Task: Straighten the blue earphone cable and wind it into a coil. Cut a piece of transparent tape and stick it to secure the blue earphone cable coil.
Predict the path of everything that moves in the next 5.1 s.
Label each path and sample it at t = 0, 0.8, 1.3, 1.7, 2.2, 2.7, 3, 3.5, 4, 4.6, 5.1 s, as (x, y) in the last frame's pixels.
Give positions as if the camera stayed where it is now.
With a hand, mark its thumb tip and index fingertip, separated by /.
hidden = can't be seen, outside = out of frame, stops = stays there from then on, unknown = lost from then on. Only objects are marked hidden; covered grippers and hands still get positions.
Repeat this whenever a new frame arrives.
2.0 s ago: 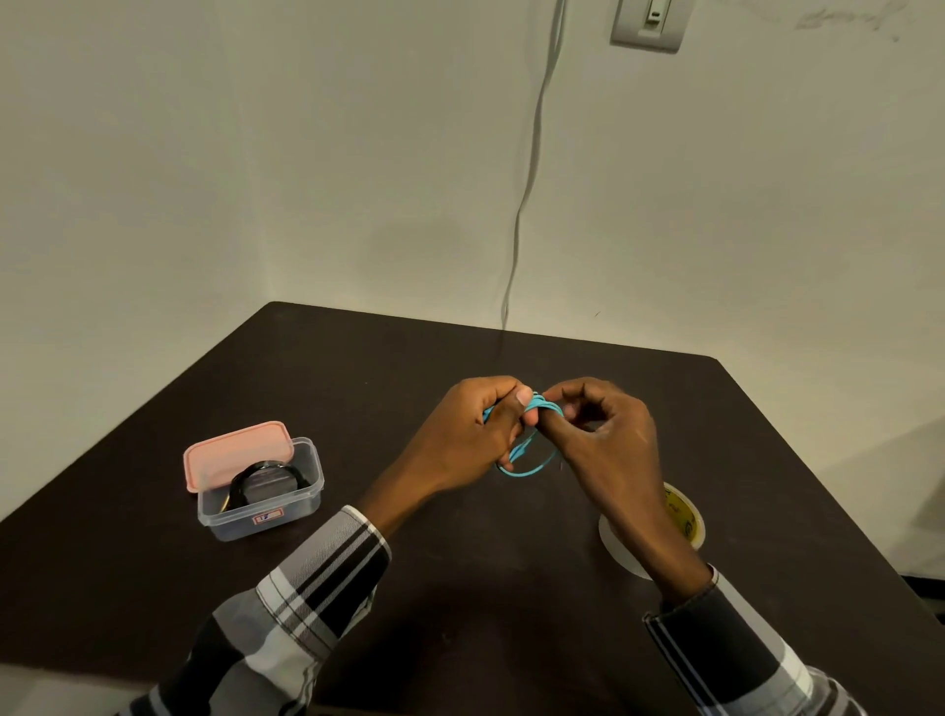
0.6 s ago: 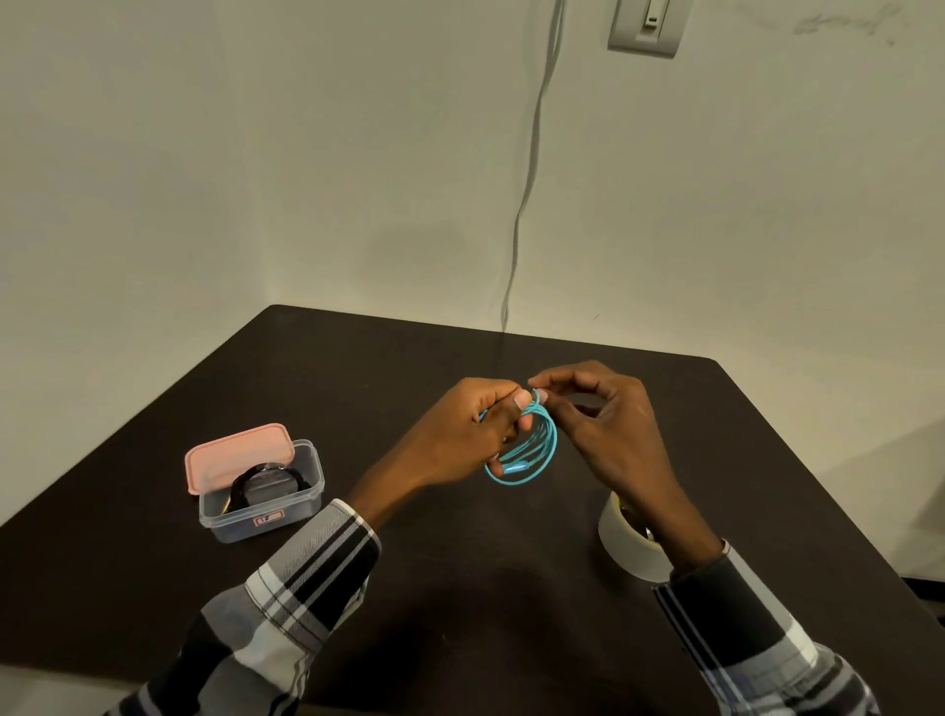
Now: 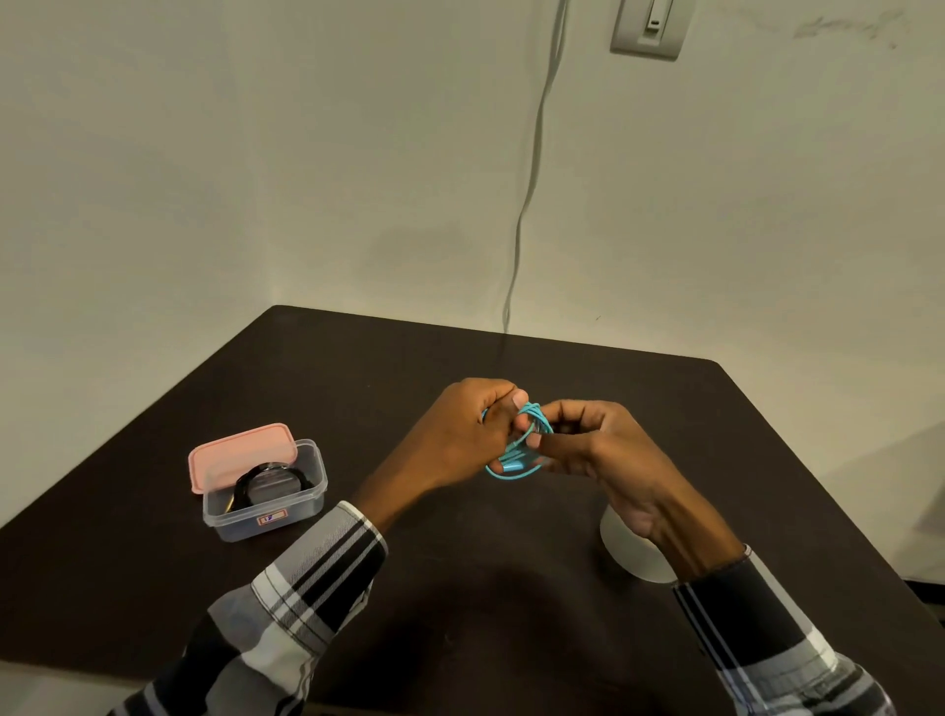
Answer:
blue earphones: (521, 441) (523, 419) (528, 422) (529, 401) (529, 410) (517, 426) (514, 449) (490, 494) (488, 520) (488, 518) (502, 518)
left hand: (525, 388)/(523, 427) (513, 369)/(522, 411) (521, 380)/(525, 413) (526, 386)/(527, 392) (539, 398)/(539, 390) (506, 377)/(519, 393) (502, 413)/(513, 422) (465, 458)/(472, 469) (460, 499)/(466, 492) (447, 482)/(462, 478) (481, 446)/(490, 442)
right hand: (526, 439)/(517, 427) (555, 395)/(530, 392) (539, 387)/(545, 396) (540, 377)/(515, 395) (537, 381)/(517, 379) (535, 388)/(517, 387) (524, 407)/(503, 405) (492, 464)/(494, 461) (482, 490)/(486, 486) (481, 478)/(486, 480) (596, 424)/(602, 432)

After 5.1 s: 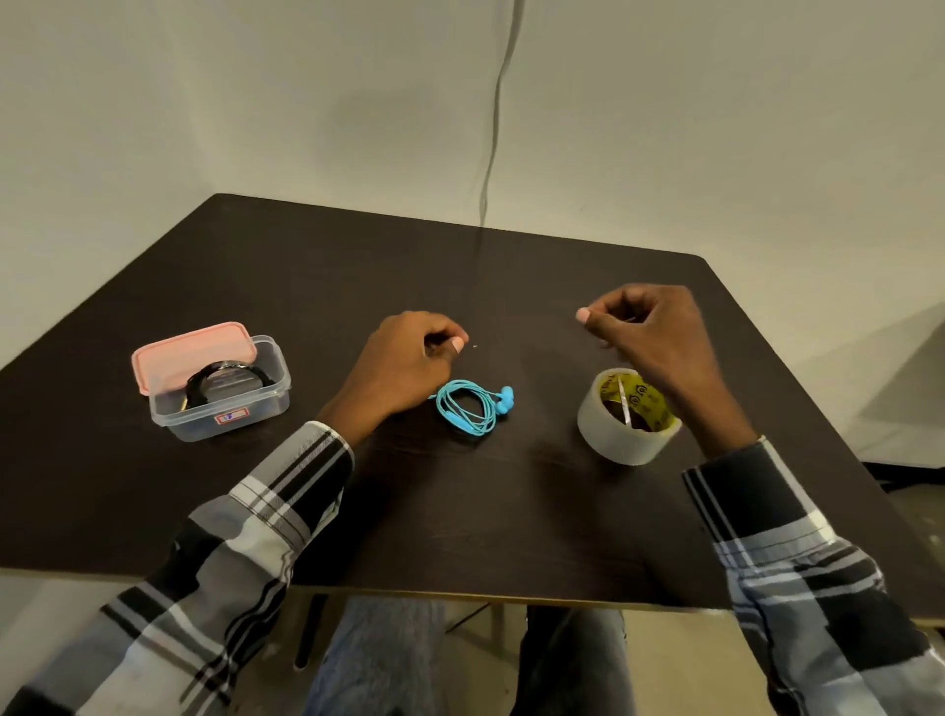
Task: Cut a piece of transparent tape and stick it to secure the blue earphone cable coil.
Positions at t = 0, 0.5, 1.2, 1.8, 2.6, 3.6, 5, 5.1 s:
roll of transparent tape: (629, 416) (629, 416) (629, 416) (629, 416) (556, 345) (522, 338) (550, 347) (549, 348)
small metal scissors: (626, 406) (628, 396) (661, 371) (655, 373) (604, 351) (589, 356) (591, 315) (592, 317)
left hand: (457, 338)/(467, 334) (550, 355)/(551, 351) (640, 329)/(630, 331) (625, 320)/(622, 331) (537, 297)/(541, 292) (504, 280)/(512, 295) (582, 357)/(550, 312) (588, 369)/(551, 314)
right hand: (580, 310)/(587, 319) (611, 394)/(621, 392) (625, 341)/(624, 341) (615, 390)/(627, 384) (578, 372)/(573, 344) (566, 380)/(564, 357) (559, 326)/(549, 338) (558, 332)/(551, 345)

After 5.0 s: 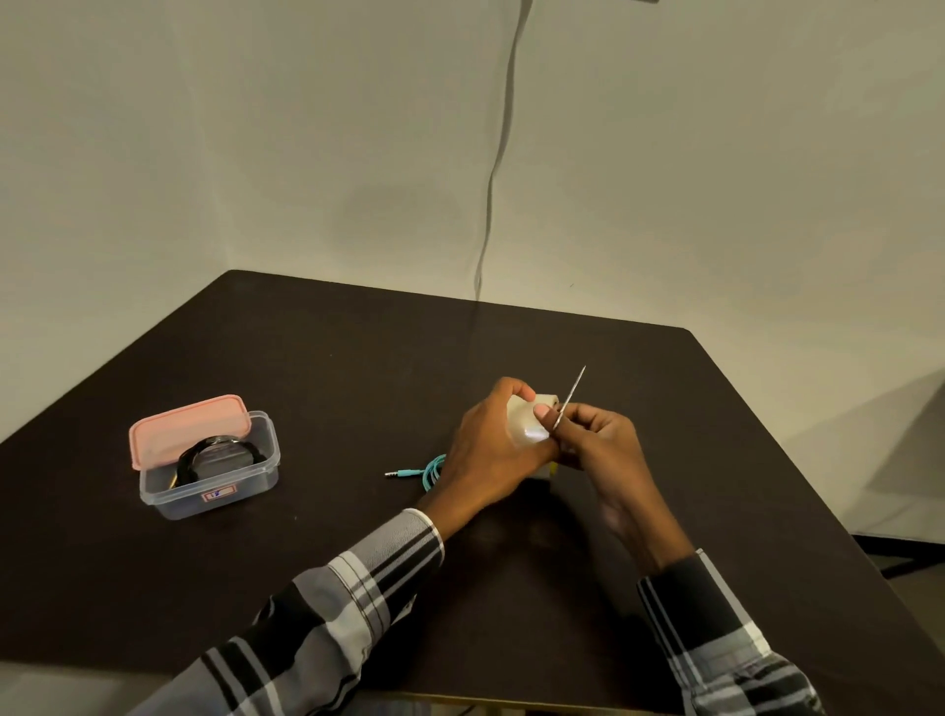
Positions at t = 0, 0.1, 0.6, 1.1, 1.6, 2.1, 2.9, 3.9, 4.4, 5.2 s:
roll of transparent tape: (533, 428) (532, 429) (533, 436) (530, 436) (532, 437) (537, 446) (532, 447) (529, 445) (538, 432) (549, 434)
left hand: (565, 438)/(534, 393) (571, 450)/(535, 395) (564, 458)/(534, 402) (562, 454)/(533, 397) (562, 458)/(537, 399) (559, 421)/(556, 375) (528, 417)/(542, 394) (507, 417)/(521, 396) (528, 396)/(531, 387) (522, 394)/(527, 395)
right hand: (542, 407)/(533, 418) (542, 413)/(536, 425) (544, 415)/(540, 428) (544, 415)/(540, 424) (544, 414)/(539, 425) (547, 424)/(544, 430) (540, 429)/(540, 431) (535, 430)/(532, 431) (543, 437)/(544, 429) (546, 427)/(551, 428)

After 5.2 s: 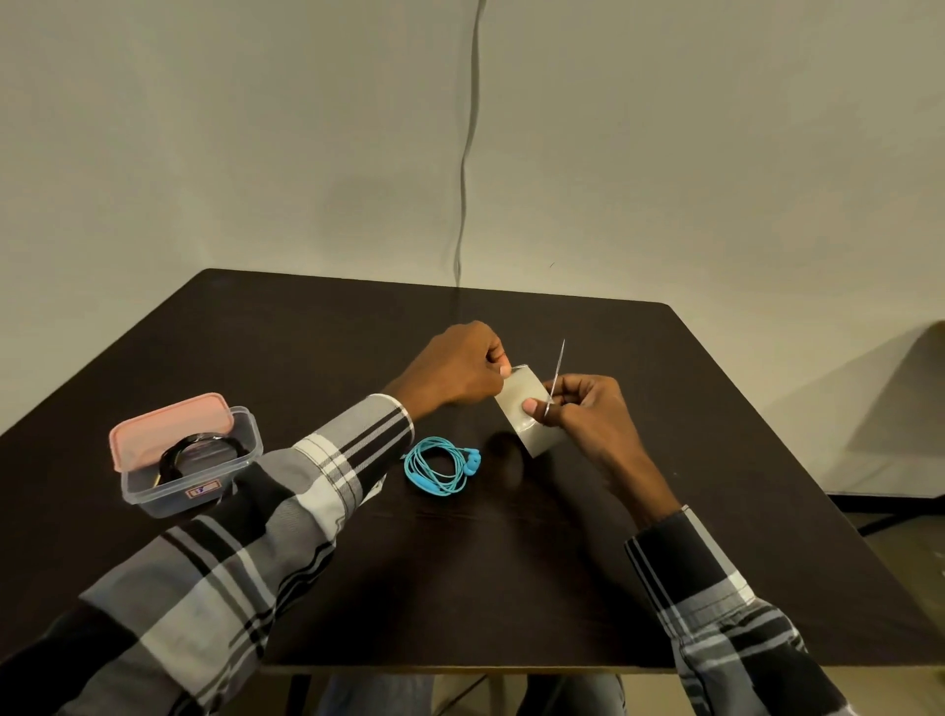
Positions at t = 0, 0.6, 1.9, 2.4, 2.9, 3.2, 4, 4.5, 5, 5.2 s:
small metal scissors: (554, 381) (560, 380) (578, 361) (578, 362) (575, 350) (577, 351) (589, 345) stops
left hand: (501, 373)/(506, 374) (506, 333)/(511, 323) (555, 309)/(545, 300) (557, 317)/(544, 310) (554, 315)/(540, 307) (551, 313)/(538, 307) (555, 312)/(544, 307) (557, 314)/(547, 307) stops
right hand: (526, 404)/(532, 404) (528, 402)/(535, 389) (548, 388)/(579, 377) (566, 400)/(594, 382) (568, 385)/(587, 367) (574, 385)/(587, 363) (588, 384)/(607, 364) (587, 381)/(602, 359) (592, 392)/(607, 368) (587, 386)/(599, 364)

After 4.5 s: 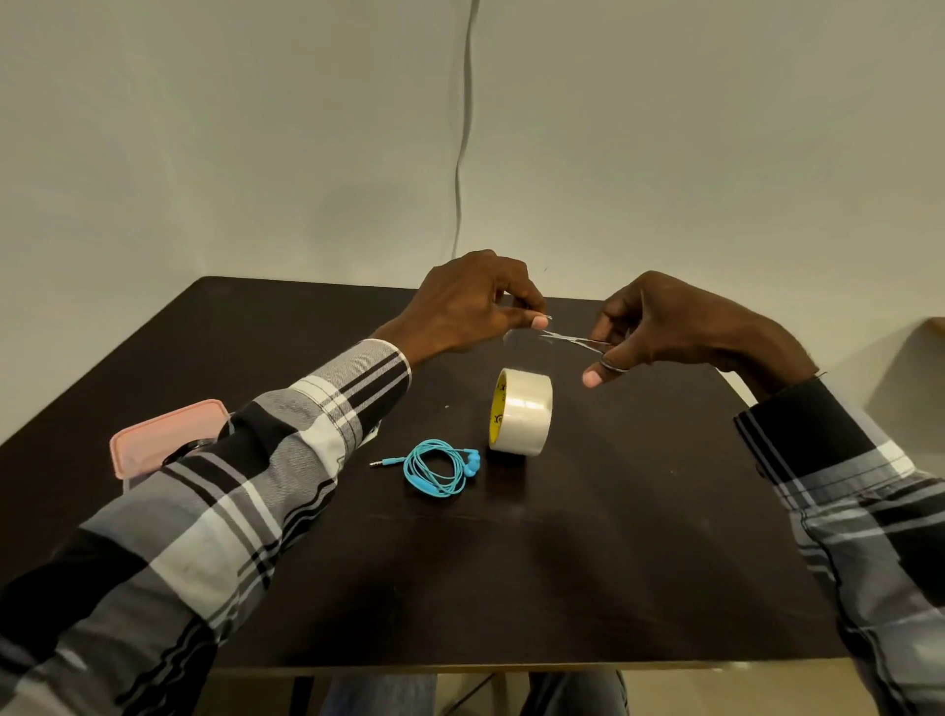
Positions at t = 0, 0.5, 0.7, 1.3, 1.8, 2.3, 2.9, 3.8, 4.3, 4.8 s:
roll of transparent tape: (520, 412) (523, 421) (526, 415) (521, 420) (525, 430) (524, 423) (528, 426) (520, 429) (530, 428) (531, 426)
piece of transparent tape: hidden hidden hidden hidden hidden hidden hidden hidden (552, 323) (515, 317)
left hand: (553, 317)/(542, 310) (549, 322)/(540, 316) (553, 321)/(545, 316) (552, 325)/(546, 321) (557, 329)/(551, 325) (556, 331)/(550, 326) (563, 330)/(557, 327) (559, 334)/(553, 329) (559, 312)/(553, 310) (567, 437)/(517, 316)
right hand: (582, 382)/(598, 360) (588, 393)/(602, 369) (583, 387)/(594, 365) (573, 393)/(583, 368) (583, 398)/(595, 379) (591, 397)/(599, 379) (576, 396)/(574, 379) (577, 392)/(577, 373) (578, 401)/(573, 390) (566, 394)/(570, 380)

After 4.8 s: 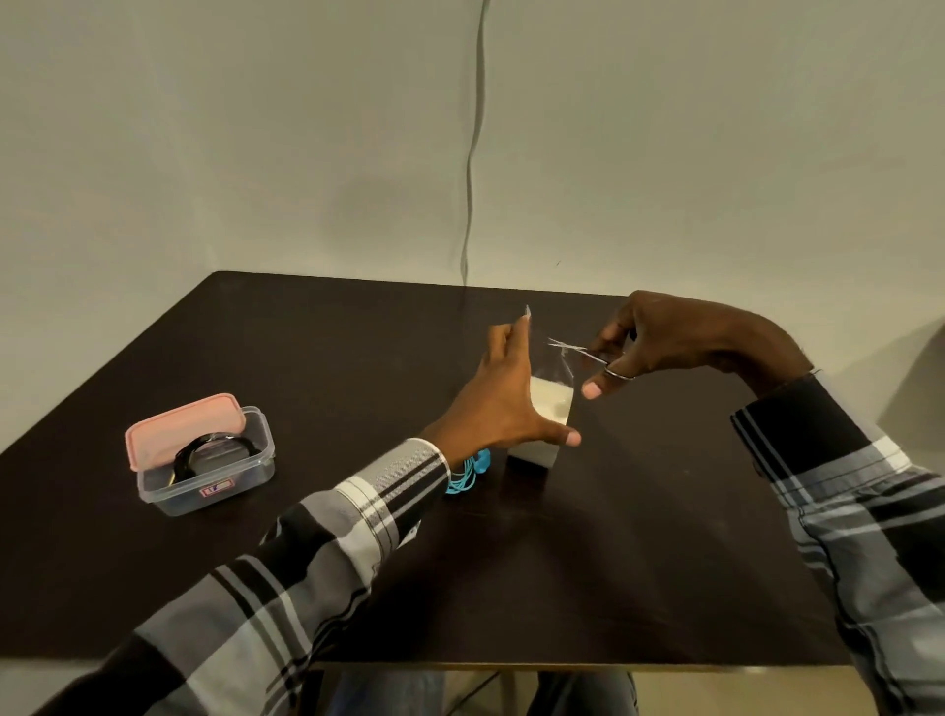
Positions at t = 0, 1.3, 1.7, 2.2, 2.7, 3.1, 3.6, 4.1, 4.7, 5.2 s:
blue earphones: (465, 474) (465, 474) (465, 474) (465, 474) (465, 474) (465, 474) (465, 474) (465, 474) (432, 477) (429, 477)
roll of transparent tape: (542, 422) (559, 438) stops
small metal scissors: (586, 353) (577, 362) (554, 368) (542, 381) (561, 409) (555, 409) (557, 425) hidden hidden hidden
piece of transparent tape: (527, 312) (526, 326) (530, 313) (521, 312) (517, 327) (517, 350) (500, 349) (472, 383) (465, 406) (466, 410)
left hand: (579, 434)/(528, 311) (568, 364)/(523, 317) (559, 370)/(535, 312) (550, 376)/(521, 304) (534, 372)/(514, 318) (500, 365)/(517, 345) (484, 359)/(498, 350) (448, 390)/(466, 385) (444, 439)/(438, 430) (440, 432)/(437, 441)
right hand: (579, 390)/(582, 377) (550, 393)/(570, 386) (542, 391)/(555, 371) (558, 381)/(560, 365) (568, 409)/(571, 413) (561, 424)/(563, 430) (514, 357)/(523, 354) (481, 390)/(496, 368) (471, 415)/(491, 391) (469, 417)/(493, 391)

